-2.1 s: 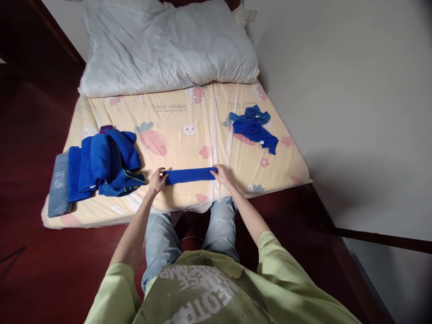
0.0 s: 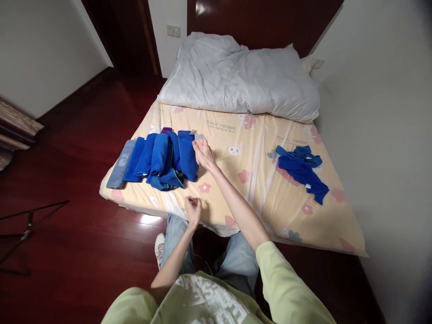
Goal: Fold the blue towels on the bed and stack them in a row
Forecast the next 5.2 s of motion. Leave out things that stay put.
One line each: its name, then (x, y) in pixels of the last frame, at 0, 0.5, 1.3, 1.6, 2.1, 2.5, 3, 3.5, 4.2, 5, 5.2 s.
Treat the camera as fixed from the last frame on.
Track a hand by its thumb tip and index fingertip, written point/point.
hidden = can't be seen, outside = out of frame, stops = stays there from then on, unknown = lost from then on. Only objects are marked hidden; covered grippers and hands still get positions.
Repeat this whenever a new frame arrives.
royal blue towel: (302, 174) (302, 174) (309, 168) (313, 168) (320, 220) (363, 252) outside outside (289, 220) (284, 251) (273, 227)
left hand: (198, 197)/(194, 198) (208, 254)/(213, 256) unknown
right hand: (193, 142)/(199, 136) (274, 182)/(273, 178) (304, 161)/(303, 161) (343, 165)/(343, 167) (372, 223)/(368, 218) outside/(410, 219) (386, 226)/(385, 205) (289, 247)/(306, 226) (361, 299)/(357, 252) (311, 249)/(299, 240) (301, 248)/(295, 244)

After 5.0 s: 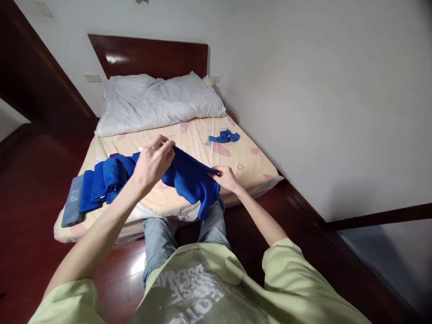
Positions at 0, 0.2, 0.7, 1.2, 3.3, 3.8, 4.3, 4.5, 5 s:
royal blue towel: (192, 178) (182, 169) (193, 172) (210, 161) (204, 169) stops
left hand: (172, 148)/(176, 149) (154, 133)/(162, 134) (126, 137)/(133, 139) (124, 134)/(130, 134) (166, 156)/(163, 154) (197, 163)/(196, 158) (176, 159)/(172, 155) (188, 162)/(185, 156) (183, 179)/(180, 171)
right hand: (209, 174)/(207, 174) (217, 181)/(215, 182) (247, 177)/(251, 176) (279, 174)/(284, 173) (238, 150)/(240, 150) (199, 162)/(198, 158) (238, 158)/(241, 154) (223, 158)/(225, 154) (225, 173)/(227, 168)

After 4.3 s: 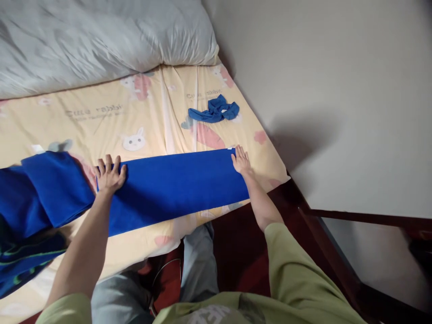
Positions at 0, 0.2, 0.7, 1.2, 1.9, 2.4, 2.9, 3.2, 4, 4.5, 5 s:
royal blue towel: (177, 187) (177, 187) (177, 187) (177, 187) (177, 187) (179, 187) (179, 185) (180, 186) (180, 195) (149, 213) hidden
left hand: (127, 165)/(119, 156) (147, 175)/(141, 161) (142, 210)/(134, 195) (121, 218)/(107, 207) (120, 220)/(106, 208) (174, 160)/(173, 158) (182, 156)/(179, 156) (179, 149)/(176, 150) (165, 137)/(166, 145) outside/(13, 122) unknown
right hand: (234, 153)/(238, 146) (211, 161)/(215, 151) (214, 187)/(217, 175) (240, 186)/(245, 176) (193, 220)/(190, 218) (191, 213)/(189, 212) (190, 215)/(187, 211) (190, 217)/(186, 215) (207, 224)/(203, 222) (299, 190)/(269, 188) unknown

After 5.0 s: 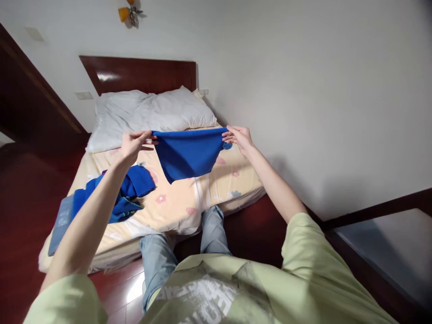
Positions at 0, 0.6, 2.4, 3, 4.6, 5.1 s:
royal blue towel: (190, 153) (192, 193) (187, 194) stops
left hand: (153, 131)/(154, 135) (155, 174)/(155, 177) (173, 224)/(174, 227) unknown
right hand: (224, 124)/(226, 131) (225, 159)/(228, 164) (213, 204)/(215, 206) (214, 203)/(216, 205) (211, 210)/(204, 204) (215, 206)/(207, 205)

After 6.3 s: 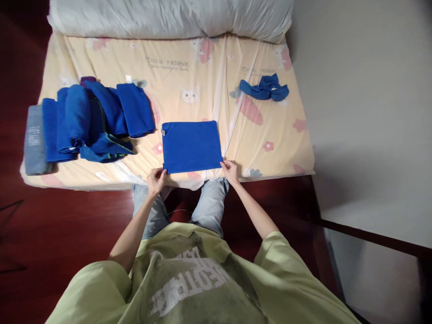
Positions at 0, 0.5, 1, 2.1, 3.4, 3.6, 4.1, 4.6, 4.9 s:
royal blue towel: (192, 147) (192, 146) (191, 145) (192, 150) (191, 148) (191, 156) stops
left hand: (165, 169)/(164, 169) (165, 170)/(160, 166) (171, 171)/(177, 160) (163, 163)/(162, 162) (170, 164)/(177, 153) (167, 172)/(175, 163) (163, 163)/(161, 157) (164, 160)/(162, 159) (165, 165)/(165, 156)
right hand: (221, 162)/(221, 162) (222, 161)/(223, 159) (217, 165)/(209, 157) (219, 163)/(220, 163) (217, 164)/(208, 155) (219, 171)/(209, 164) (218, 163)/(218, 159) (217, 158)/(221, 157) (219, 161)/(221, 152)

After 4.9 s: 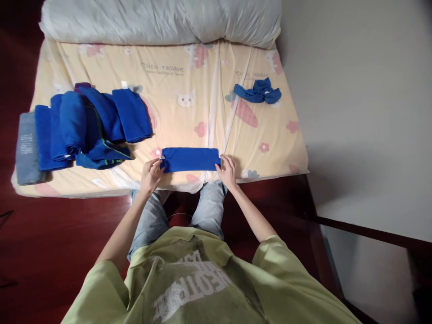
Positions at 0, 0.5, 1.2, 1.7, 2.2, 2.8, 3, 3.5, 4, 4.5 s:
royal blue towel: (190, 159) (190, 158) (190, 163) (190, 158) (190, 157) (190, 158) (190, 156) (162, 128) (120, 136) (119, 133)
left hand: (163, 169)/(163, 160) (168, 168)/(175, 160) (164, 166)/(161, 158) (164, 156)/(160, 153) (164, 158)/(163, 152) (172, 165)/(175, 156) (172, 164)/(176, 156) (163, 154)/(155, 152) (144, 156)/(136, 156) (146, 153)/(139, 156)
right hand: (217, 164)/(219, 155) (216, 168)/(207, 160) (215, 165)/(214, 159) (213, 156)/(215, 152) (213, 155)/(217, 149) (211, 156)/(210, 162) (211, 152)/(211, 157) (163, 120)/(168, 118) (102, 127)/(104, 121) (105, 124)/(105, 110)

